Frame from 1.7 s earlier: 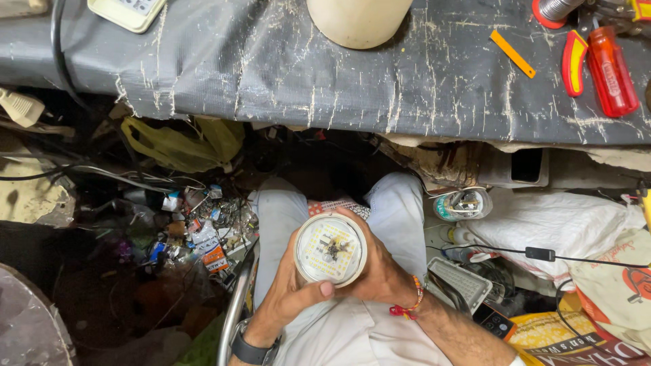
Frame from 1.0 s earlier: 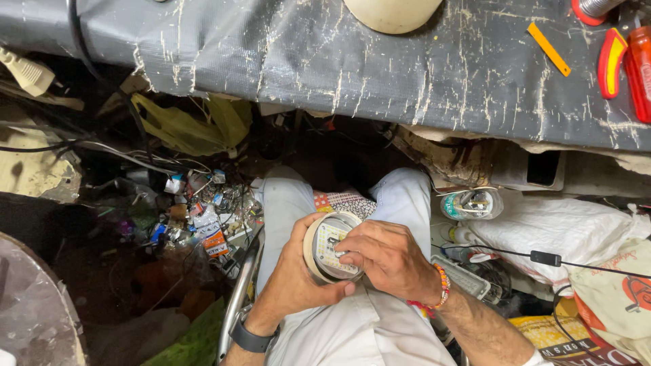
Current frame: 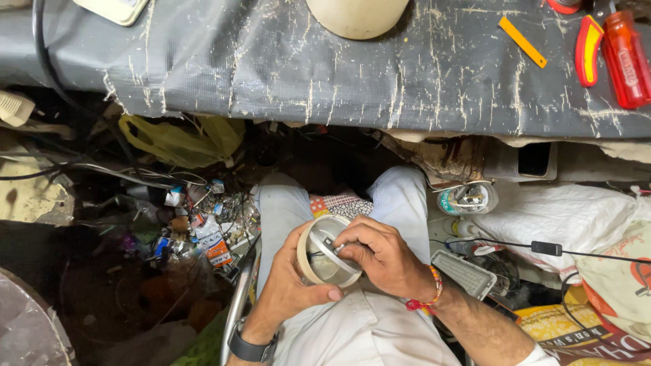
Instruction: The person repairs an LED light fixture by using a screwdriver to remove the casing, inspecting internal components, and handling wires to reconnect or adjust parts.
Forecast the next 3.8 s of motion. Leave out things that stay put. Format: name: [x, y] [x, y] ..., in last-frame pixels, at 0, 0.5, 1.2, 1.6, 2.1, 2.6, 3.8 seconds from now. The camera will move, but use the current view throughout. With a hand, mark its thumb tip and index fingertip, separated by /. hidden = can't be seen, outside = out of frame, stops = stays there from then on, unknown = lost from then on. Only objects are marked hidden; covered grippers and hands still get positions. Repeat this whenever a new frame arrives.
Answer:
round LED bulb housing with circuit board: [329, 252] [334, 249] [332, 250] [326, 246] [325, 248] [318, 274] [302, 269]
left hand: [338, 294]/[323, 223] [339, 295]/[322, 224] [338, 286]/[320, 220] [316, 271]/[305, 219] [314, 261]/[294, 229] [296, 269]/[296, 242] [291, 253]/[288, 246]
right hand: [344, 252]/[338, 243] [345, 258]/[343, 247] [343, 277]/[335, 255] [354, 268]/[374, 221] [334, 270]/[333, 227] [330, 259]/[322, 243] [635, 81]/[646, 93]

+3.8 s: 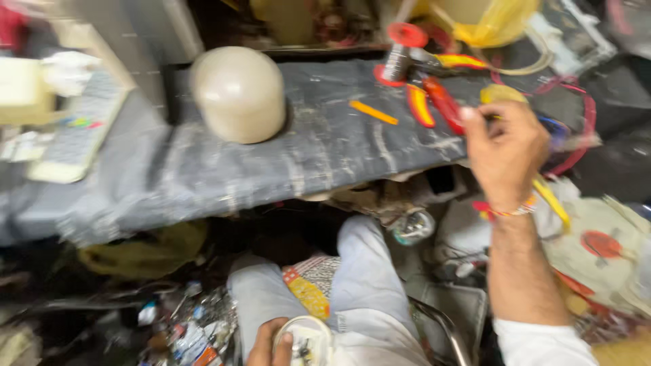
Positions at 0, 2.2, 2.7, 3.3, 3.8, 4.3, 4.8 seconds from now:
round LED bulb housing with circuit board: [303, 344] hidden hidden [345, 121] [359, 117] [351, 116] [351, 116]
long red-handled screwdriver: hidden hidden hidden hidden hidden [393, 236] [388, 294]
right hand: [469, 114]/[481, 119] [356, 285]/[357, 282] [377, 201]/[381, 195] [370, 139]/[375, 138] [386, 131]/[384, 131] [410, 264]/[385, 246] [403, 344]/[392, 333]

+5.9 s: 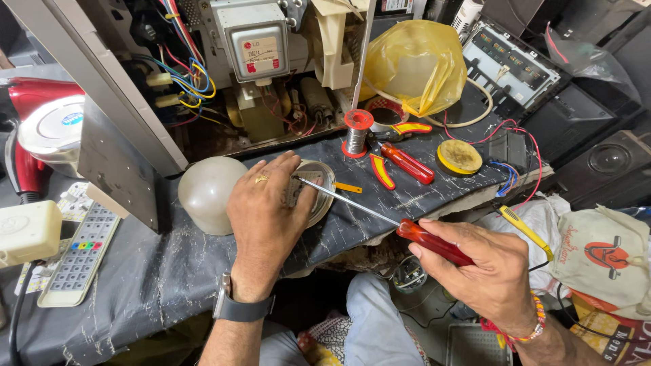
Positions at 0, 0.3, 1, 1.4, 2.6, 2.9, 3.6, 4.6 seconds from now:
round LED bulb housing with circuit board: [308, 192] [308, 193] [309, 192] [308, 189] [312, 204] [314, 205] [314, 202] [306, 198]
long red-handled screwdriver: [397, 224] [397, 222] [393, 225] [393, 214] [404, 216] [398, 212] [399, 209] [375, 191]
left hand: [312, 183]/[297, 158] [310, 185]/[294, 158] [307, 187]/[292, 158] [312, 192]/[290, 158] [319, 203]/[306, 167] [320, 205]/[309, 169] [303, 223]/[300, 164] [301, 221]/[285, 165]
right hand: [418, 249]/[427, 220] [421, 246]/[429, 218] [416, 249]/[423, 221] [422, 248]/[418, 217] [419, 232]/[428, 235] [439, 231]/[416, 193] [409, 225]/[428, 227] [385, 213]/[393, 180]

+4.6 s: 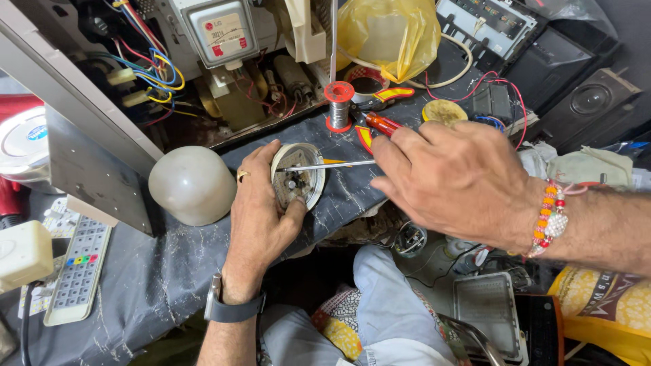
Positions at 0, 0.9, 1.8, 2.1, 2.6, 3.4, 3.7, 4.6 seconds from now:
round LED bulb housing with circuit board: [297, 177] [291, 178] [291, 183] [290, 182] [284, 180] [285, 178] [282, 177] [278, 166]
long red-handled screwdriver: [370, 162] [344, 155] [409, 151] [398, 154] [389, 162] [401, 178] [424, 181] [448, 155]
left hand: [294, 201]/[271, 143] [290, 203]/[263, 146] [290, 205]/[259, 148] [289, 206]/[259, 151] [296, 206]/[253, 150] [305, 202]/[245, 146] [301, 198]/[238, 145] [289, 194]/[244, 154]
right hand: [382, 184]/[388, 149] [367, 160]/[356, 149] [340, 173]/[351, 177] [327, 175]/[339, 178] [316, 188]/[318, 178] [338, 176]/[330, 166] [347, 169]/[351, 156] [379, 165]/[343, 137]

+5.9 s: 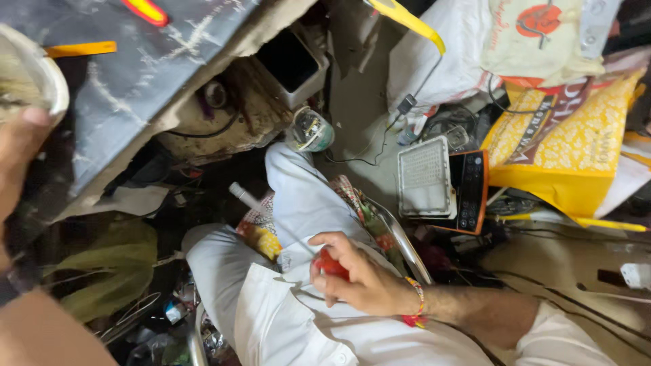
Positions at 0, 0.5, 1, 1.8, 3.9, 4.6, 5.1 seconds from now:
round LED bulb housing with circuit board: [22, 81] outside outside outside outside outside outside
long red-handled screwdriver: [308, 249] [197, 199] [134, 200] [69, 203] hidden hidden hidden
left hand: [52, 108]/[11, 78] [52, 136]/outside [7, 145]/outside outside outside [29, 123]/outside [5, 146]/outside
right hand: [318, 286]/[310, 248] [245, 230]/[237, 197] [195, 219]/[169, 205] [148, 232]/[100, 193] unknown

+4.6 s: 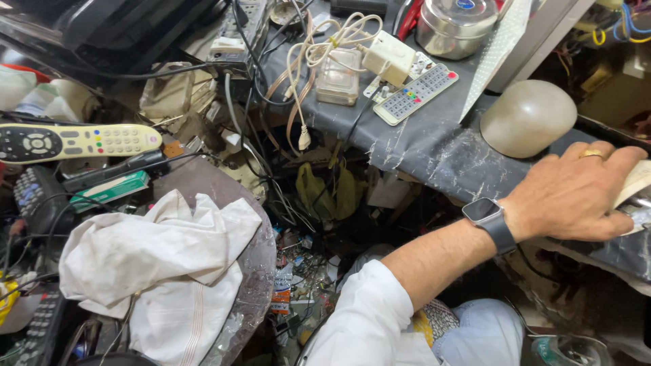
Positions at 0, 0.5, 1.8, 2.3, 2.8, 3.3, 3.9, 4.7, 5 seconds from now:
round LED bulb housing with circuit board: [636, 193] outside outside outside outside stops
left hand: [625, 217]/[636, 148] [634, 223]/outside outside [630, 215]/outside [611, 206]/outside [636, 214]/outside [639, 200]/outside [639, 203]/outside [640, 203]/outside

